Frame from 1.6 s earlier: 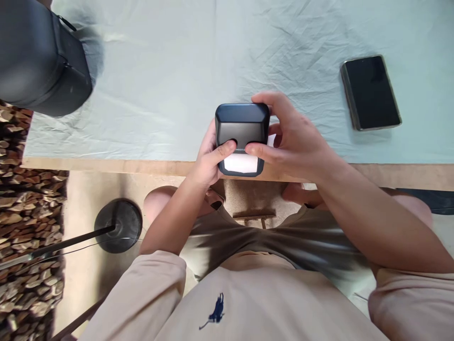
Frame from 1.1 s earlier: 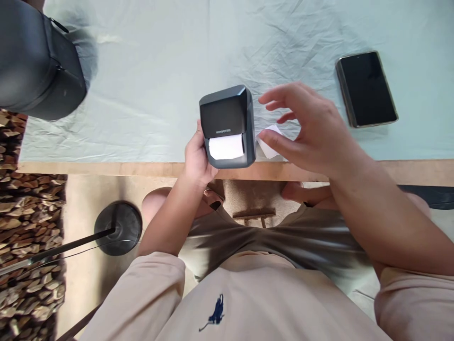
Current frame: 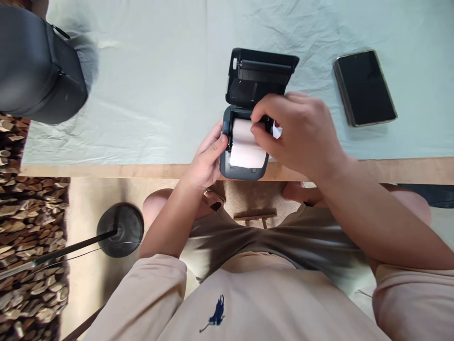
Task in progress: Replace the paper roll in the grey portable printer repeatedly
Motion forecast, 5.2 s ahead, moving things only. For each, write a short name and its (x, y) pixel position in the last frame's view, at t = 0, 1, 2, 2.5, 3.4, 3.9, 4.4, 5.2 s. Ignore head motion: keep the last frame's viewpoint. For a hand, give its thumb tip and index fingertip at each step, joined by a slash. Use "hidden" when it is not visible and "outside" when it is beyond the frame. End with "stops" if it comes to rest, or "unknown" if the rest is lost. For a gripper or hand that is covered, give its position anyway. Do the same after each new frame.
grey portable printer: (245, 140) (235, 131) (236, 130) (236, 130) (236, 131) (237, 131) (237, 131) (237, 136)
thin paper roll with wide core: (246, 135) (322, 81) (308, 91) stops
thick paper roll with narrow core: (272, 139) (272, 139) (273, 147) (279, 120) (292, 102) (292, 114) (282, 107) (228, 134)
left hand: (226, 124)/(236, 123) (212, 119)/(226, 120) (212, 119)/(228, 119) (212, 120)/(229, 118) (212, 120)/(228, 121) (213, 120)/(229, 121) (215, 118)/(232, 119) (216, 119)/(230, 123)
right hand: (260, 124)/(257, 127) (297, 100)/(305, 80) (275, 154)/(262, 143) (273, 136)/(271, 104) (268, 132)/(284, 98) (275, 110)/(277, 101) (273, 108)/(276, 90) (236, 133)/(243, 146)

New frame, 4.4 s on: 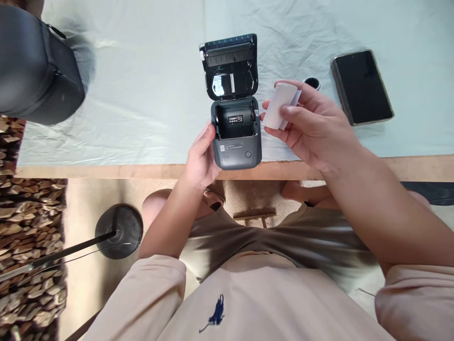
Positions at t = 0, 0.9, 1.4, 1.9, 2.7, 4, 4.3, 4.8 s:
grey portable printer: (236, 131) (236, 136) (238, 135) (240, 136) (236, 137) (243, 142) (238, 137) (234, 133)
thick paper roll with narrow core: (281, 105) (234, 132) (240, 139) (243, 157) (238, 159) (248, 144) (279, 101) (272, 114)
left hand: (214, 118)/(231, 118) (215, 119)/(229, 123) (239, 147)/(221, 108) (243, 158)/(207, 102) (200, 116)/(222, 115) (228, 130)/(237, 116) (216, 120)/(229, 118) (210, 116)/(227, 118)
right hand: (272, 107)/(274, 89) (236, 133)/(242, 145) (256, 112)/(254, 102) (251, 114)/(250, 87) (241, 128)/(235, 100) (254, 144)/(246, 127) (281, 111)/(274, 85) (260, 128)/(264, 109)

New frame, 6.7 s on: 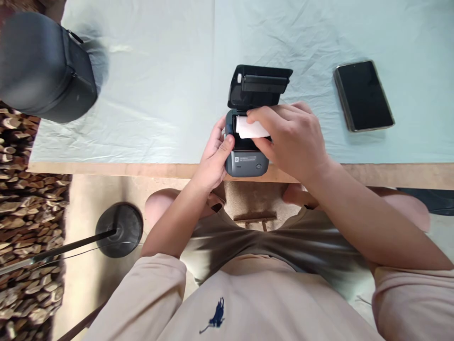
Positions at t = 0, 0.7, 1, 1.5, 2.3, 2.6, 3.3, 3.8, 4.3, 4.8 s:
grey portable printer: (246, 142) (242, 137) (246, 137) (238, 148) (239, 140) (238, 140) (252, 143) (247, 141) (244, 136) (244, 136)
thin paper roll with wide core: (251, 127) (244, 139) (248, 144) (234, 172) (238, 162) (236, 163) (254, 145) (271, 121) (323, 85) hidden
left hand: (228, 132)/(235, 117) (243, 151)/(226, 111) (246, 159)/(217, 107) (217, 141)/(230, 115) (217, 121)/(227, 127) (215, 119)/(231, 127) (241, 142)/(245, 125) (232, 133)/(240, 124) (229, 127)/(237, 125) (229, 126)/(238, 124)
right hand: (263, 127)/(250, 128) (262, 120)/(258, 105) unknown

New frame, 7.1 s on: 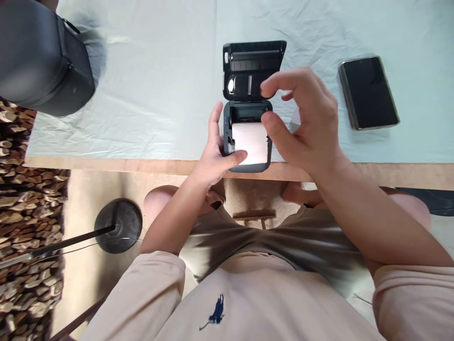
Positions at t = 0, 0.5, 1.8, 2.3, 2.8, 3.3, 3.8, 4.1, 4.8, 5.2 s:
grey portable printer: (248, 134) (246, 131) (249, 135) (249, 135) (248, 134) (255, 126) (248, 125) (252, 128) (260, 121) (252, 122)
thick paper roll with narrow core: (250, 139) (249, 152) (252, 157) (252, 159) (252, 159) (259, 147) (246, 147) (246, 147) (261, 123) (320, 85)
left hand: (250, 150)/(227, 101) (249, 150)/(212, 102) unknown
right hand: (266, 111)/(251, 95) (275, 102)/(279, 62) (252, 136)/(253, 100) (254, 138)/(253, 99) (250, 137)/(249, 100) (262, 113)/(264, 88) (247, 126)/(252, 70) (250, 142)/(256, 82) (274, 120)/(263, 115) (310, 108)/(295, 76)

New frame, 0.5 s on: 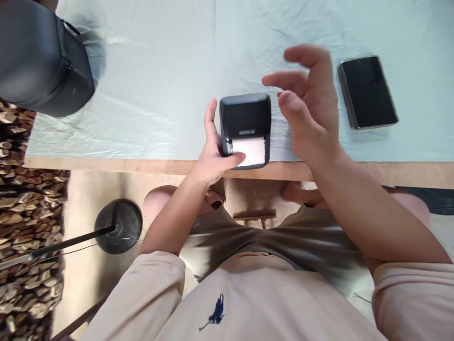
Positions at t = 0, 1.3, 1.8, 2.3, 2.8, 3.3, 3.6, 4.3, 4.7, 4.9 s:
grey portable printer: (245, 131) (249, 134) (249, 135) (248, 134) (254, 125) (248, 125) (252, 128) (259, 121) (252, 122) (245, 121)
thick paper roll with narrow core: (248, 152) (252, 157) (252, 159) (252, 158) (259, 147) (246, 147) (246, 146) (260, 123) (318, 84) (333, 99)
right hand: (274, 101)/(278, 62) (251, 136)/(253, 100) (253, 137)/(253, 99) (249, 136)/(248, 100) (261, 113)/(263, 87) (247, 126)/(251, 70) (250, 141)/(255, 82) (274, 120)/(262, 115) (309, 108)/(294, 76) (302, 113)/(304, 97)

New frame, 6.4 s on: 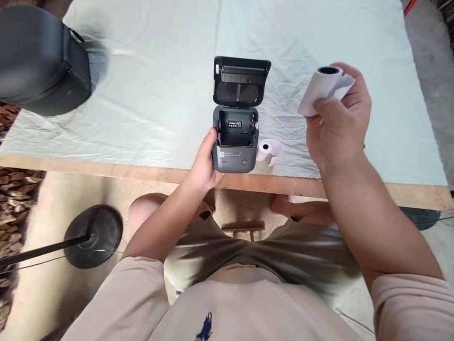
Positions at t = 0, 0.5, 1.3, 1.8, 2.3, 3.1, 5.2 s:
grey portable printer: (236, 136) (239, 139) (241, 140) (239, 142) (234, 126) (243, 140) (241, 137)
thin paper roll with wide core: (323, 90) (245, 128) (241, 147) (237, 169) (232, 158) (241, 163) (284, 142)
thick paper roll with narrow core: (267, 151) (267, 151) (267, 151) (267, 151) (267, 151) (296, 118) (297, 118)
left hand: (209, 120)/(233, 122) (221, 124)/(236, 131) (240, 156)/(233, 129) (224, 134)/(243, 132) (218, 122)/(228, 127) (218, 126)/(237, 129) (216, 122)/(240, 130)
right hand: (309, 106)/(313, 71) (257, 132)/(237, 125) (269, 114)/(274, 71) (242, 151)/(235, 110) (280, 117)/(271, 93) (281, 126)/(291, 93) (268, 153)/(276, 137)

